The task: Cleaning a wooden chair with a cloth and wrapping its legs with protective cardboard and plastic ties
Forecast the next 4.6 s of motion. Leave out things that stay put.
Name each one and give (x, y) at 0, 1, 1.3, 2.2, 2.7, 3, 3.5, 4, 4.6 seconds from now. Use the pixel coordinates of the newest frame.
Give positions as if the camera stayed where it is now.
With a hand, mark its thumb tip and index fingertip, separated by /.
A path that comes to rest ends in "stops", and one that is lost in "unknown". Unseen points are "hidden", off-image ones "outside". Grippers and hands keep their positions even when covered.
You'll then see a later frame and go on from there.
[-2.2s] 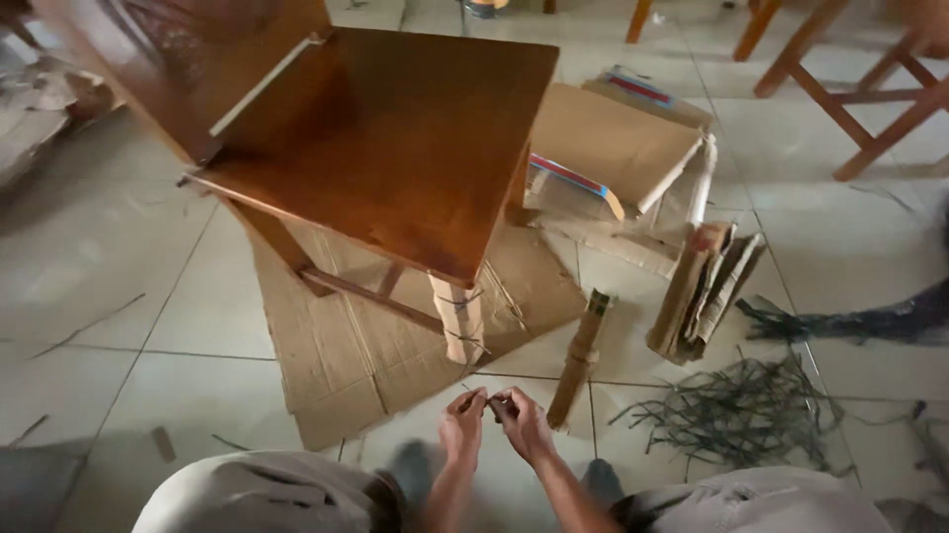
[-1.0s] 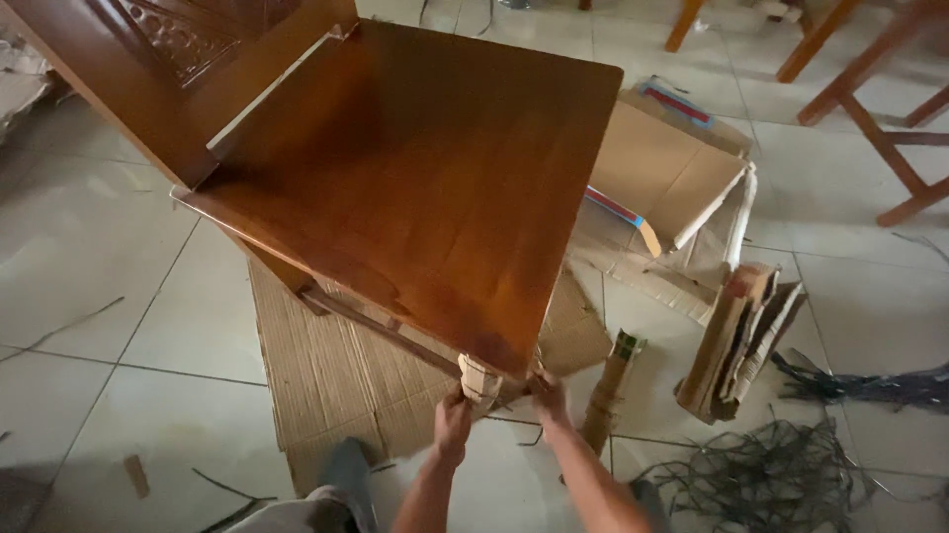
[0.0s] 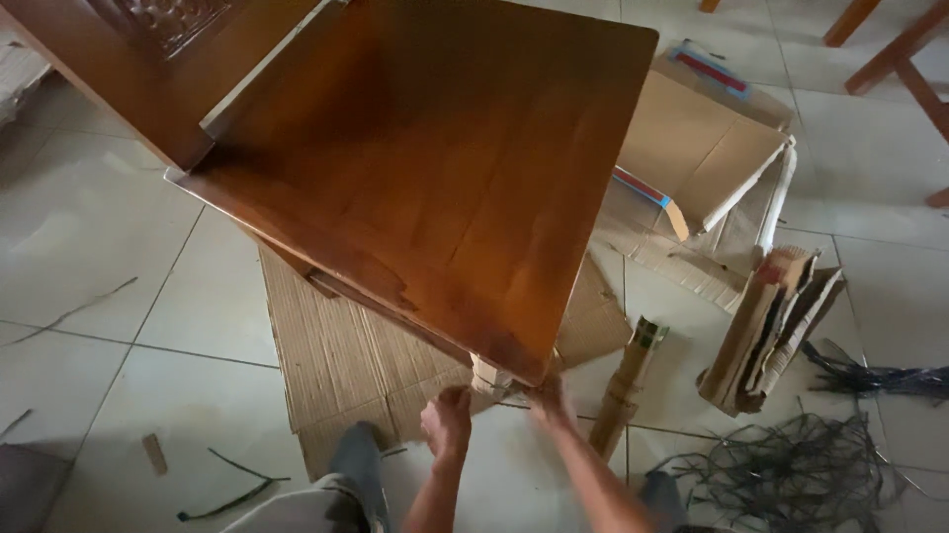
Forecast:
black plastic tie: (504, 403) (487, 421) (492, 419) (484, 409) (483, 410) (484, 409) (486, 409) (486, 409) (490, 402)
left hand: (466, 392)/(463, 392) (491, 426)/(494, 423) (489, 431)/(491, 423) (482, 429)/(481, 424) (479, 412)/(476, 423) (465, 406)/(482, 414) (478, 415)/(483, 413) (482, 427)/(481, 418) (466, 409)/(463, 411)
right hand: (530, 382)/(529, 367) (492, 459)/(489, 458) (508, 432)/(506, 423) (493, 427)/(486, 411) (488, 424)/(488, 421) (489, 418)/(491, 416) (492, 417)/(489, 410) (492, 426)/(489, 415) (512, 409)/(513, 400)

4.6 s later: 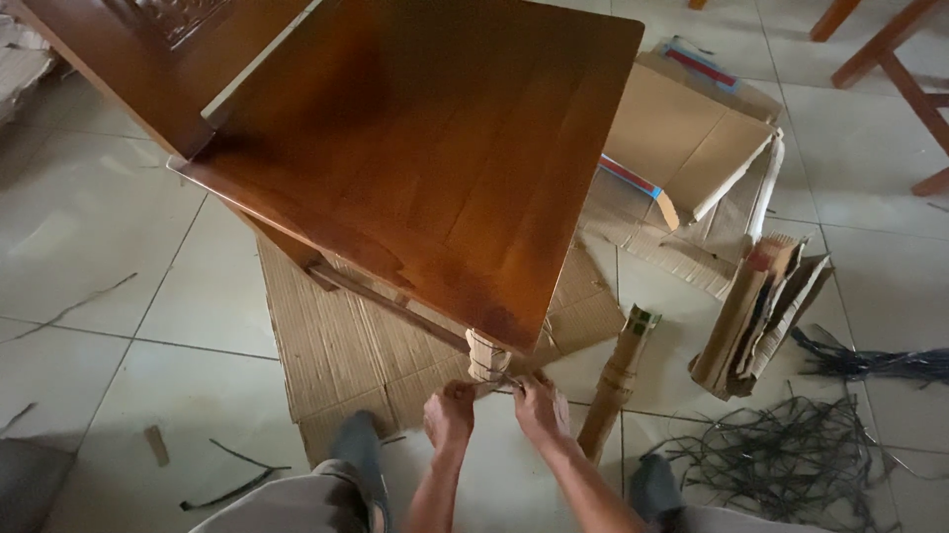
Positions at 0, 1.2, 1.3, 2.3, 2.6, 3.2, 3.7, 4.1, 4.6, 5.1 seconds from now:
left hand: (470, 389)/(468, 391) (462, 388)/(461, 386) (467, 394)/(466, 395) (493, 404)/(500, 414) (491, 416)/(492, 404) (478, 393)/(486, 396) (483, 390)/(489, 392) (484, 391)/(489, 400) (484, 391)/(493, 399) (485, 393)/(489, 410)
right hand: (515, 389)/(515, 381) (522, 386)/(521, 376) (522, 391)/(526, 382) (495, 387)/(500, 396) (498, 398)/(494, 390) (496, 394)/(496, 388) (495, 395)/(494, 388) (495, 396)/(495, 391) (498, 396)/(498, 393) (497, 401)/(490, 389)

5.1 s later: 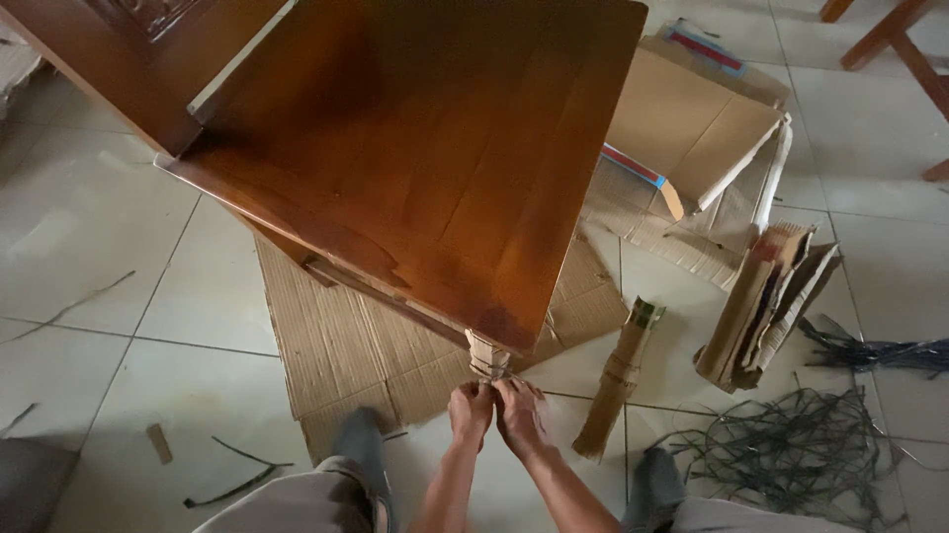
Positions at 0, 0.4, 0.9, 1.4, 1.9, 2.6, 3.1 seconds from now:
left hand: (484, 385)/(489, 401) (482, 382)/(491, 391) (483, 383)/(493, 388) (484, 385)/(489, 388) (488, 389)/(493, 386) (477, 379)/(477, 376) (466, 379)/(469, 373)
right hand: (497, 393)/(490, 382) (498, 390)/(496, 380) (496, 389)/(492, 383) (499, 391)/(494, 380) (502, 392)/(497, 383) (514, 389)/(526, 370) (537, 386)/(540, 381)

